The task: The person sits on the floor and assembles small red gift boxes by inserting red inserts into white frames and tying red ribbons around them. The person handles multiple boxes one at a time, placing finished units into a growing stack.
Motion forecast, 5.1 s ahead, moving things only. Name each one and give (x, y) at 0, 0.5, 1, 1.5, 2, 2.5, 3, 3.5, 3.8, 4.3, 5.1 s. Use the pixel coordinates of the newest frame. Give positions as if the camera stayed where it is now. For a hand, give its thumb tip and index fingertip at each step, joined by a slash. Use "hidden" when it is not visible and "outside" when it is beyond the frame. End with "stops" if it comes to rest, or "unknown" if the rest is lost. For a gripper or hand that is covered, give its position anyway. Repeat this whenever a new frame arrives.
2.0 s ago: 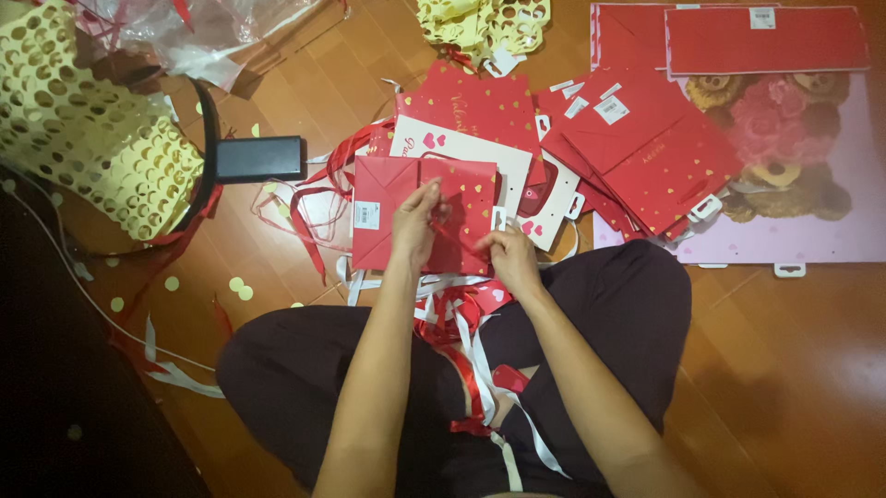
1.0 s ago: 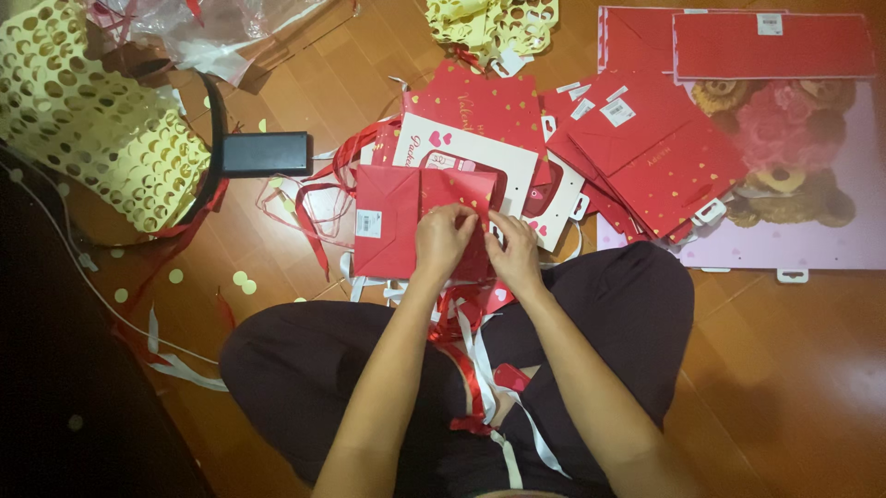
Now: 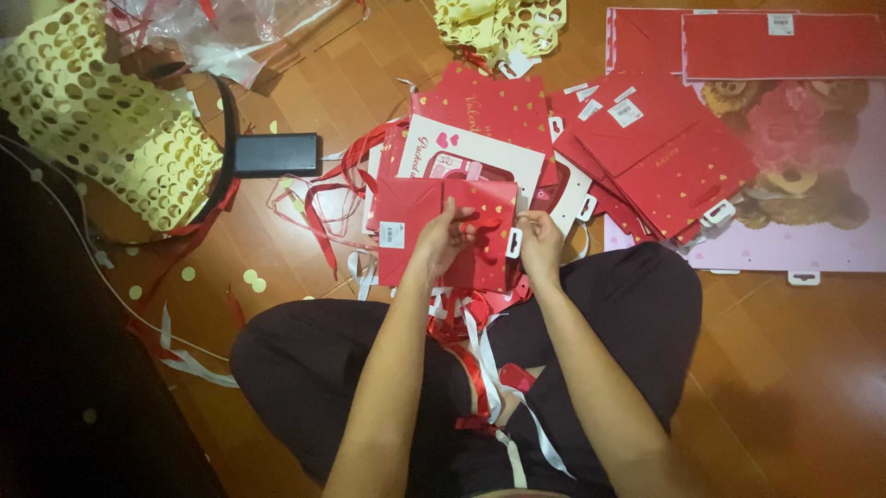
red gift bag with gold hearts: (446, 234) (452, 232) (445, 230) (431, 226) (441, 235) (432, 230) (543, 158) (667, 134) stops
white gift bag with pink picture: (473, 160) (473, 160) (473, 160) (473, 160) (473, 160) (473, 160) (473, 160) (474, 182) (464, 181) (447, 186) (438, 209)
left hand: (449, 200)/(472, 213) (476, 210)/(485, 220) (510, 249)/(489, 218) (489, 236)/(481, 209) (490, 261)/(478, 220) (451, 251)/(430, 209) (436, 233)/(440, 219) (517, 250)/(498, 194) (499, 234)/(486, 196) (483, 219)/(471, 202) (471, 219)/(474, 218)
right hand: (523, 219)/(520, 217) (570, 206)/(567, 203) (585, 202)/(580, 196) (507, 234)/(496, 236) (471, 255)/(473, 254) (475, 273)/(505, 205) (574, 219)/(600, 196) (602, 209)/(648, 183) (505, 228)/(521, 196) (540, 243)/(535, 239) (512, 205)/(513, 195)

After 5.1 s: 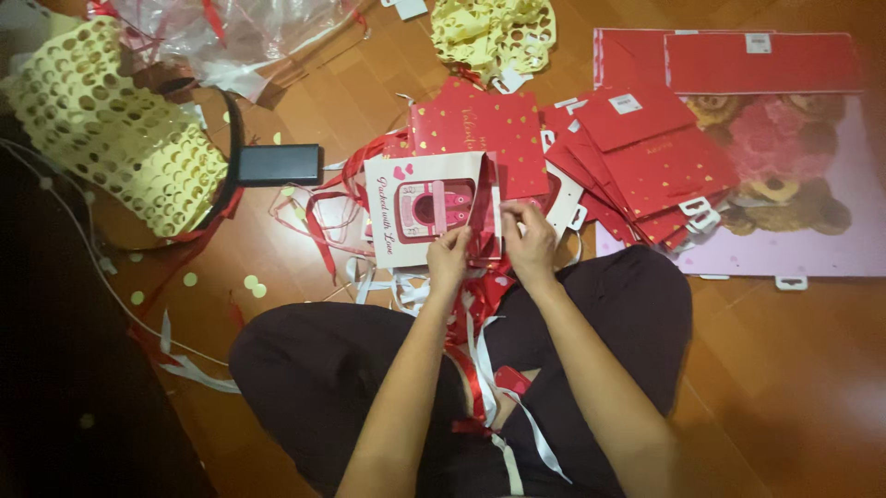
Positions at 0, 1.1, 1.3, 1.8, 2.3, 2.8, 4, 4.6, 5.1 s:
white gift bag with pink picture: (431, 210) (434, 208) (436, 208) (436, 210) (433, 215) (433, 218) (425, 237) stops
red satin ribbon: (498, 238) (480, 259) (471, 244) (465, 201) (423, 202) (449, 230) (470, 263) stops
red gift tag with heart: hidden hidden hidden hidden hidden hidden hidden (488, 290) (503, 261)
left hand: (468, 229)/(471, 229) (473, 233)/(475, 233) (457, 224)/(456, 224) (433, 167)/(437, 166) (384, 182)/(391, 180) (411, 180)/(418, 178) (473, 224)/(467, 227) (471, 224)/(470, 225) (476, 229)/(475, 232)
right hand: (506, 213)/(507, 204) (485, 232)/(495, 204) (486, 236)/(482, 216) (493, 239)/(489, 217) (482, 238)/(481, 233) (473, 254)/(476, 252) (487, 242)/(488, 212) (502, 264)/(509, 266) (524, 230)/(528, 232)

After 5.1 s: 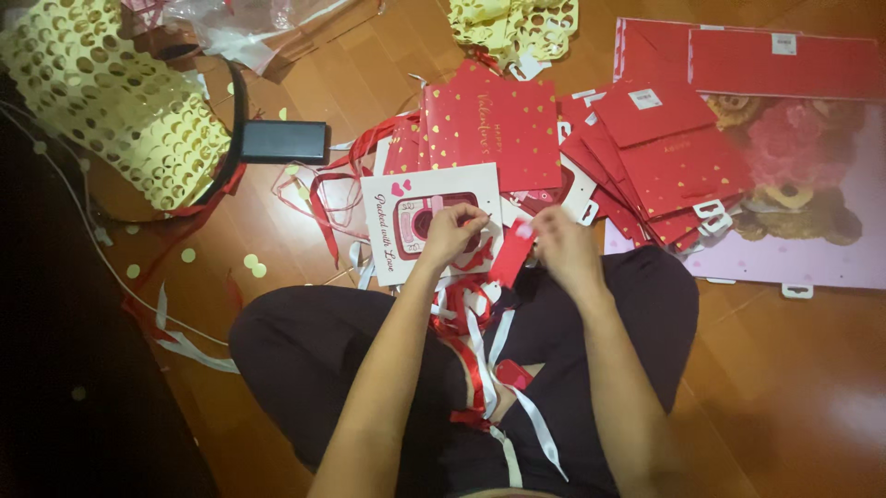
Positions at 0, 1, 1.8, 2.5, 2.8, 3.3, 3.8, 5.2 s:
red satin ribbon: (475, 253) (476, 257) (479, 262) (475, 258) (477, 262) (492, 259) (498, 258) hidden
red gift tag with heart: (512, 253) (447, 293) (449, 303) (448, 303) (448, 304) (448, 303) (448, 301) (430, 302)
red satin ribbon: hidden (487, 290) (512, 213) (537, 201) (533, 198) (533, 195) (539, 191) (534, 203)
left hand: (485, 219)/(483, 222) (473, 210)/(474, 211) (503, 226)/(500, 219) (490, 221)/(495, 218) (502, 229)/(506, 230) (489, 222)/(504, 217) (488, 219)/(498, 223) (434, 237)/(433, 237)
right hand: (537, 224)/(539, 225) (500, 269)/(501, 267) (525, 230)/(524, 202) (503, 238)/(505, 211) (512, 231)/(507, 222) (514, 227)/(515, 203) (508, 231)/(502, 218) (447, 243)/(447, 233)

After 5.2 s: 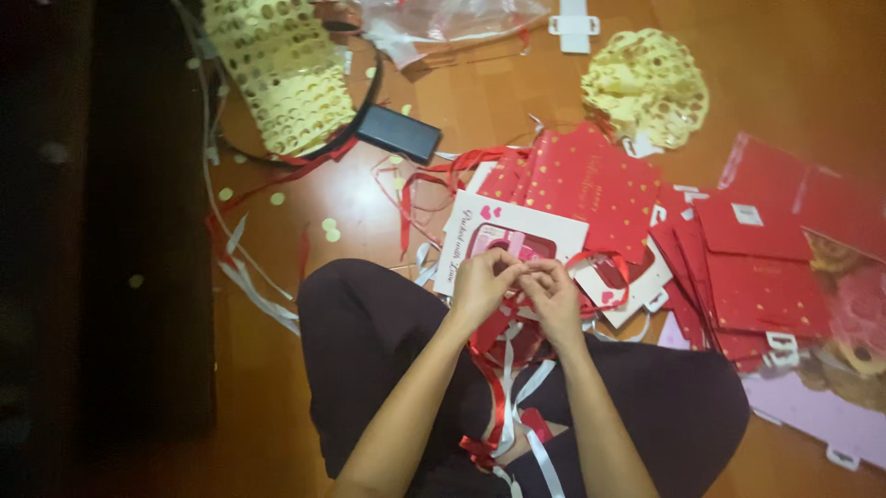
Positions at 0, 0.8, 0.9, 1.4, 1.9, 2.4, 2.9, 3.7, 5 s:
white gift bag with pink picture: (509, 252) (509, 261) (508, 265) (506, 269) (506, 271) (500, 268) (500, 269) (509, 277) (510, 279)
red satin ribbon: hidden (534, 269) (542, 276) (541, 299) (542, 311) (541, 313) (539, 312) (535, 305) (562, 304)
red gift tag with heart: (491, 326) (498, 327) (500, 329) (501, 335) (500, 343) (501, 344) (502, 340) (504, 334) hidden
left hand: (520, 269)/(517, 269) (517, 237)/(518, 239) (533, 235)/(533, 239) (560, 259)/(566, 255) (558, 276)/(552, 274) (556, 273)/(552, 274) (558, 274)/(552, 273) (551, 263)/(552, 270) (574, 290)/(554, 275)
right hand: (526, 279)/(528, 270) (546, 303)/(543, 288) (559, 306)/(553, 291) (576, 304)/(570, 272) (602, 295)/(600, 287) (570, 291)/(573, 274) (557, 300)/(566, 272) (580, 286)/(581, 282) (640, 289)/(634, 284)

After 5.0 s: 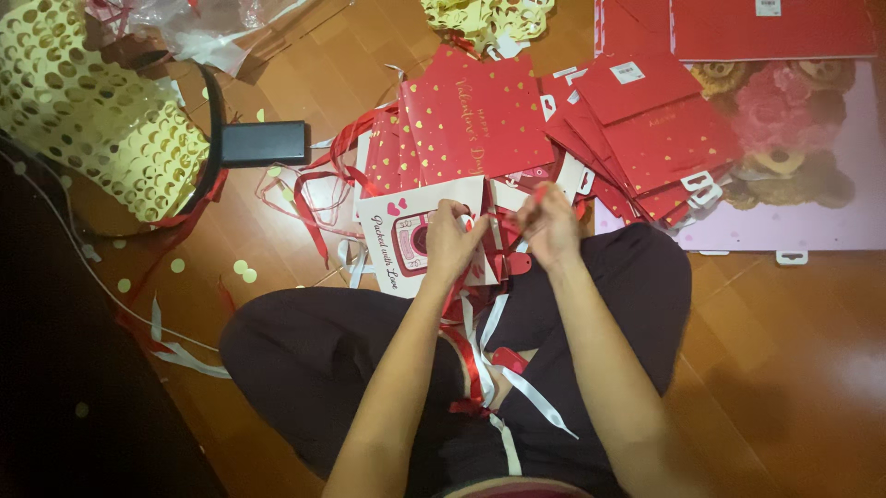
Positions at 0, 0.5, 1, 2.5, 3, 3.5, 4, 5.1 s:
white gift bag with pink picture: (426, 235) (418, 237) (423, 235) (418, 238) (422, 229) (425, 202) (472, 267) (417, 187)
red satin ribbon: (482, 238) (466, 267) (459, 262) hidden hidden hidden hidden hidden
red gift tag with heart: hidden hidden (433, 295) hidden hidden (335, 246) stops
left hand: (487, 219)/(464, 212) (479, 222)/(463, 214) (466, 225)/(466, 214) (465, 219)/(450, 221) (463, 221)/(449, 222) (456, 233)/(441, 234) (455, 254)/(434, 246) (475, 224)/(448, 207)
right hand: (548, 190)/(539, 188) (483, 251)/(473, 224) (472, 239)/(475, 249) (475, 234)/(465, 237) (464, 279)/(453, 267) (453, 271)/(451, 250) (469, 354)/(461, 294) (468, 246)/(465, 240)

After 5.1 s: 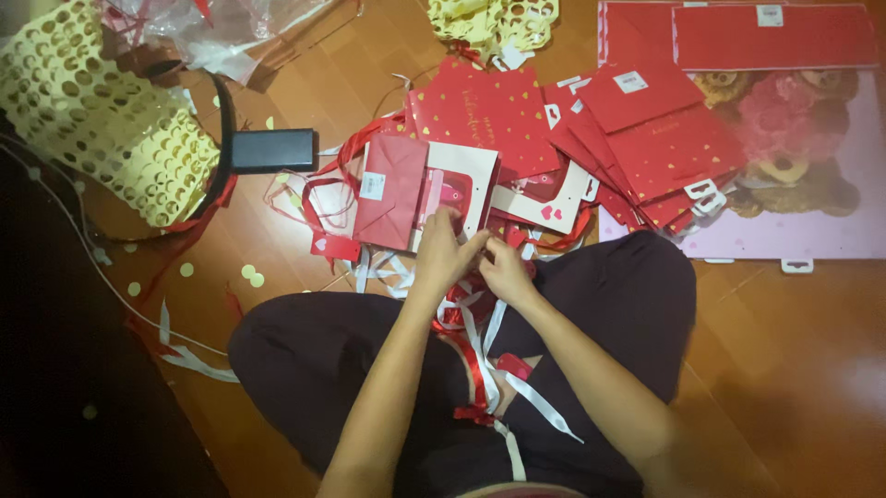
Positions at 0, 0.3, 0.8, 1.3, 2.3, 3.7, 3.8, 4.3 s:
white gift bag with pink picture: (425, 196) (426, 200) (426, 207) (428, 207) (437, 211) (437, 216) stops
red satin ribbon: hidden hidden (510, 261) (505, 246) (484, 253) (466, 225) (463, 222) (463, 233)
left hand: (482, 233)/(455, 215) (462, 223)/(459, 223) (457, 224)/(455, 221) (464, 228)/(462, 226) (471, 239)/(475, 227) (442, 207)/(441, 205) (416, 198)/(418, 192) (433, 181)/(437, 171)
right hand: (475, 255)/(472, 249) (514, 229)/(506, 225) (530, 247)/(529, 236) (510, 226)/(507, 217) (490, 237)/(491, 232) (487, 241)/(484, 231) (487, 244)/(485, 234) (496, 243)/(487, 241)

